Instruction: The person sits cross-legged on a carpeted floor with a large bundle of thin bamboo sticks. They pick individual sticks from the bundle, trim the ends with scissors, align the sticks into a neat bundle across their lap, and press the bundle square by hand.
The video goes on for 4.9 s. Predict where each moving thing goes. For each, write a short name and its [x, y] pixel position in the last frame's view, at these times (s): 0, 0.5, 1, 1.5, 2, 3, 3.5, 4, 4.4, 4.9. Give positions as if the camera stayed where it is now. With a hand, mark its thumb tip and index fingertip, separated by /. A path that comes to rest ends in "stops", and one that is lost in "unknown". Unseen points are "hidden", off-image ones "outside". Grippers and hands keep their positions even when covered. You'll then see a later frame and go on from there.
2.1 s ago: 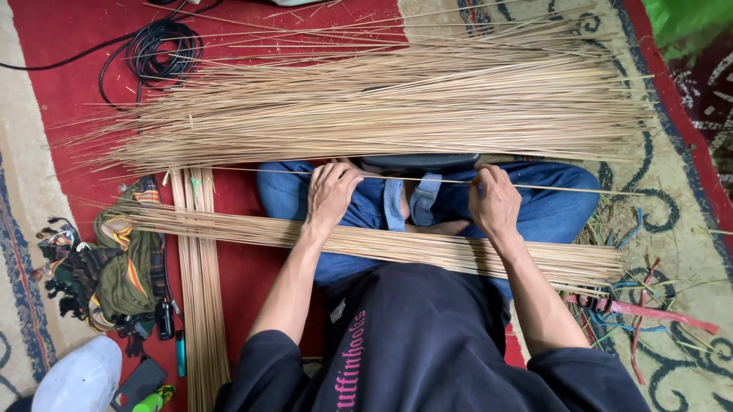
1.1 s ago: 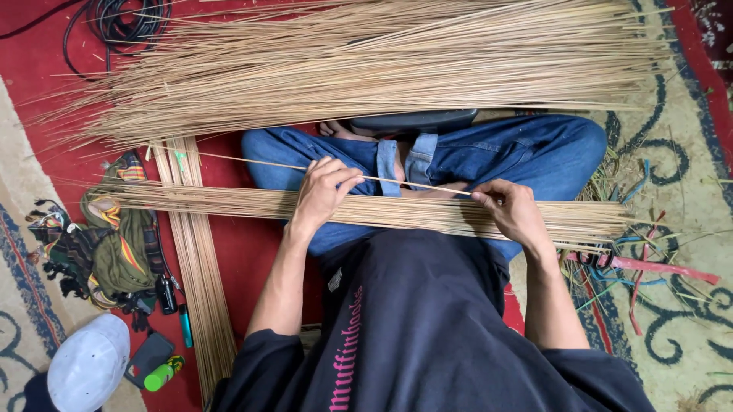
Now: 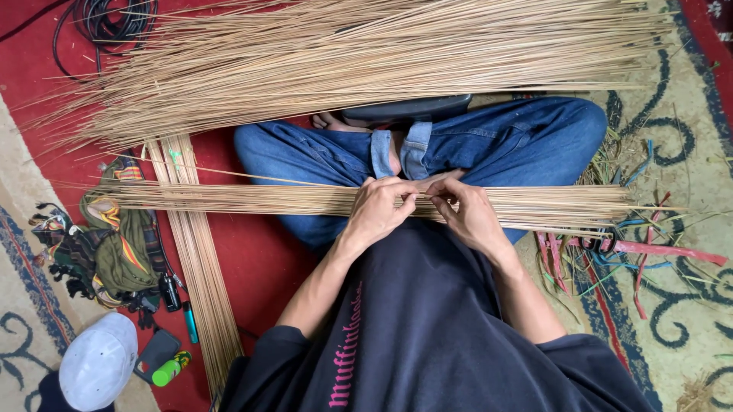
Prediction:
left hand: [415, 196]/[419, 194] [419, 199]/[416, 196] [417, 199]/[415, 198] [415, 199]/[415, 197] [414, 200]/[415, 199] [410, 201]/[420, 199] [412, 203]/[423, 201] [412, 202]/[423, 200] [411, 202]/[423, 200] [389, 182]/[391, 179]
right hand: [436, 204]/[429, 196] [434, 202]/[429, 197] [435, 204]/[429, 197] [434, 204]/[429, 198] [434, 205]/[430, 200] [421, 205]/[428, 202] [420, 202]/[431, 200] [425, 202]/[434, 205] [425, 203]/[433, 206] [462, 196]/[472, 190]

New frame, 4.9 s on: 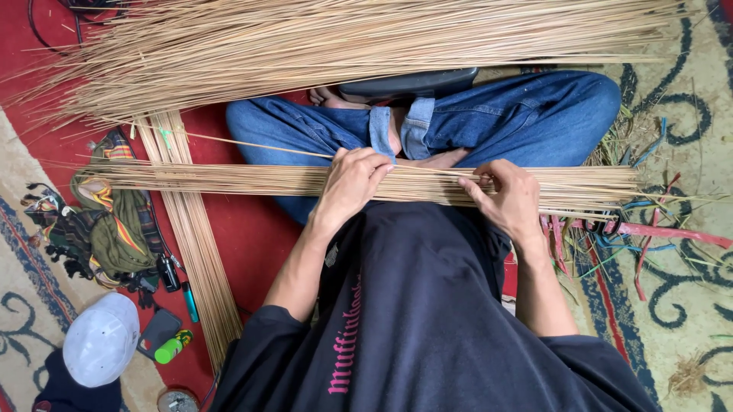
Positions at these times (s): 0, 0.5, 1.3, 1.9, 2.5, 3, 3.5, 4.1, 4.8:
thin bamboo stick: [412, 168] [426, 155] [428, 166] [441, 151] [435, 174] [448, 158] [450, 168] [431, 155] [433, 166]
left hand: [390, 168]/[393, 165] [374, 148]/[372, 145] [376, 164]/[382, 162] [374, 145]/[378, 144] [390, 172]/[395, 170] [341, 146]/[346, 151] [337, 155]/[343, 157] [331, 143]/[338, 147] [385, 163]/[393, 162]
right hand: [466, 182]/[477, 176] [469, 167]/[472, 161] [446, 174]/[444, 176] [454, 156]/[451, 159] [423, 179]/[420, 175] [454, 164]/[450, 160] [469, 178]/[462, 176] [432, 157]/[423, 154] [419, 168]/[413, 169]

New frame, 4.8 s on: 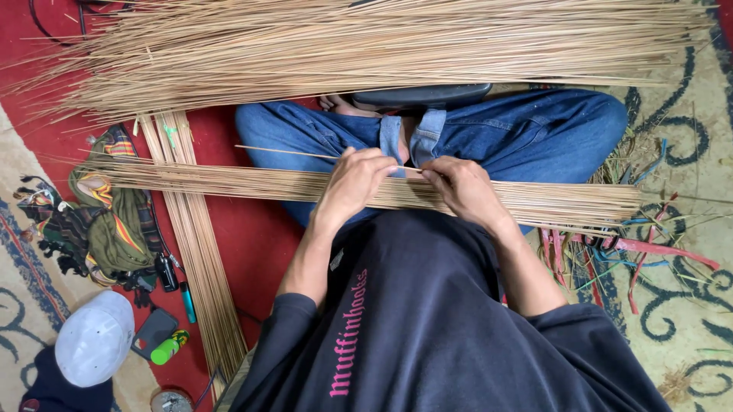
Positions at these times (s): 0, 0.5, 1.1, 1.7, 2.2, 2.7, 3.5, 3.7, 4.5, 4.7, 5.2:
thin bamboo stick: [441, 173] [438, 171] [433, 170] [414, 168] [379, 163] [375, 164] [378, 170] [374, 173] [384, 176] [384, 178] hidden
left hand: [394, 166]/[401, 166] [417, 171]/[422, 170] [372, 163]/[379, 163] [433, 172]/[439, 168] [415, 174]/[417, 170] [419, 173]/[424, 174] [425, 180]/[430, 181] [409, 179]/[415, 177] [388, 184]/[398, 186] [387, 181]/[396, 182] [384, 184]/[391, 173]
right hand: [427, 174]/[421, 175] [461, 176]/[456, 173] [479, 183]/[473, 183] [465, 179]/[456, 174] [478, 185]/[470, 182] [449, 180]/[444, 176] [468, 190]/[466, 187] [493, 196]/[493, 191] [504, 198]/[503, 197] [501, 197]/[501, 191] [500, 193]/[510, 177]

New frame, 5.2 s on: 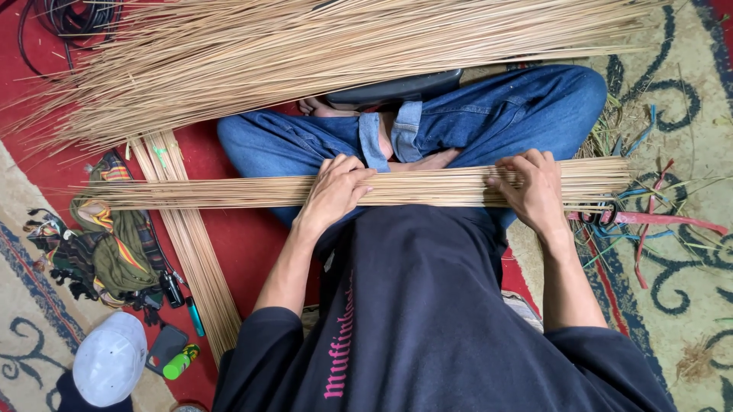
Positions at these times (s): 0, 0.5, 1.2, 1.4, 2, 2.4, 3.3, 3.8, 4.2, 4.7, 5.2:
thin bamboo stick: hidden hidden hidden hidden [429, 160] [425, 182] [420, 191] [419, 192] [420, 188] [417, 189] [414, 179]
left hand: [370, 189]/[376, 176] [355, 114]/[355, 105] [350, 112]/[349, 108] [351, 112]/[348, 106] [374, 157]/[371, 150] [365, 178]/[357, 178] [368, 190]/[367, 191] [355, 194]/[359, 190] [328, 190]/[335, 186] [332, 193]/[338, 189] [304, 188]/[311, 181]
right hand: [489, 183]/[497, 167] [435, 125]/[437, 114] [421, 101]/[425, 99] [423, 101]/[430, 98] [423, 162]/[432, 162] [451, 188]/[466, 192] [442, 201]/[440, 198] [424, 198]/[412, 191] [440, 198]/[430, 192] [403, 198]/[388, 189] [395, 186]/[385, 179]

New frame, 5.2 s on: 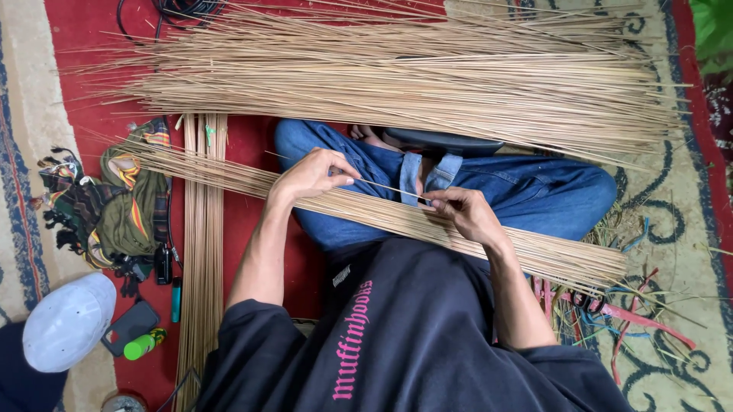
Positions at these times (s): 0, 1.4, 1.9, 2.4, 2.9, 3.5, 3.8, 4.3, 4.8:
thin bamboo stick: [449, 205] [460, 194] [466, 196] [465, 201] [460, 199] [456, 201] [458, 196] [448, 203] [446, 194]
left hand: [349, 184]/[356, 181] [307, 153]/[311, 146] [343, 154]/[339, 148] [342, 130]/[335, 122] [328, 127]/[336, 127] [349, 139]/[354, 136] [388, 158]/[387, 147] [396, 177]/[397, 174] [422, 181]/[422, 177]
right hand: [430, 206]/[422, 198] [463, 199]/[457, 192] [472, 201]/[465, 193] [462, 205]/[456, 196] [458, 203]/[453, 194] [457, 206]/[451, 200] [454, 202]/[449, 194] [442, 207]/[435, 200] [441, 197]/[435, 189]

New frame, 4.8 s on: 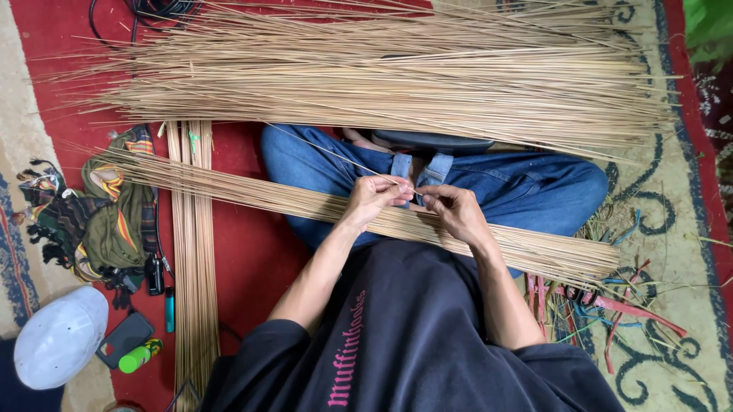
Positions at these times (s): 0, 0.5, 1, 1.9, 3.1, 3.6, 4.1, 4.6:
thin bamboo stick: [431, 198] [429, 199] [434, 195] [434, 198] [428, 199] [443, 205] [436, 207] [444, 207]
left hand: [406, 186]/[406, 181] [418, 196]/[409, 182] [391, 166]/[396, 167] [399, 174]/[394, 169] [398, 176]/[397, 171] [388, 177]/[384, 168] [401, 186]/[397, 176] [379, 177]/[375, 167]
right hand: [426, 201]/[419, 193] [426, 202]/[419, 195] [428, 199]/[423, 194] [429, 200]/[423, 198] [429, 205]/[420, 197] [446, 214]/[439, 204] [435, 212]/[427, 205] [449, 213]/[440, 208]

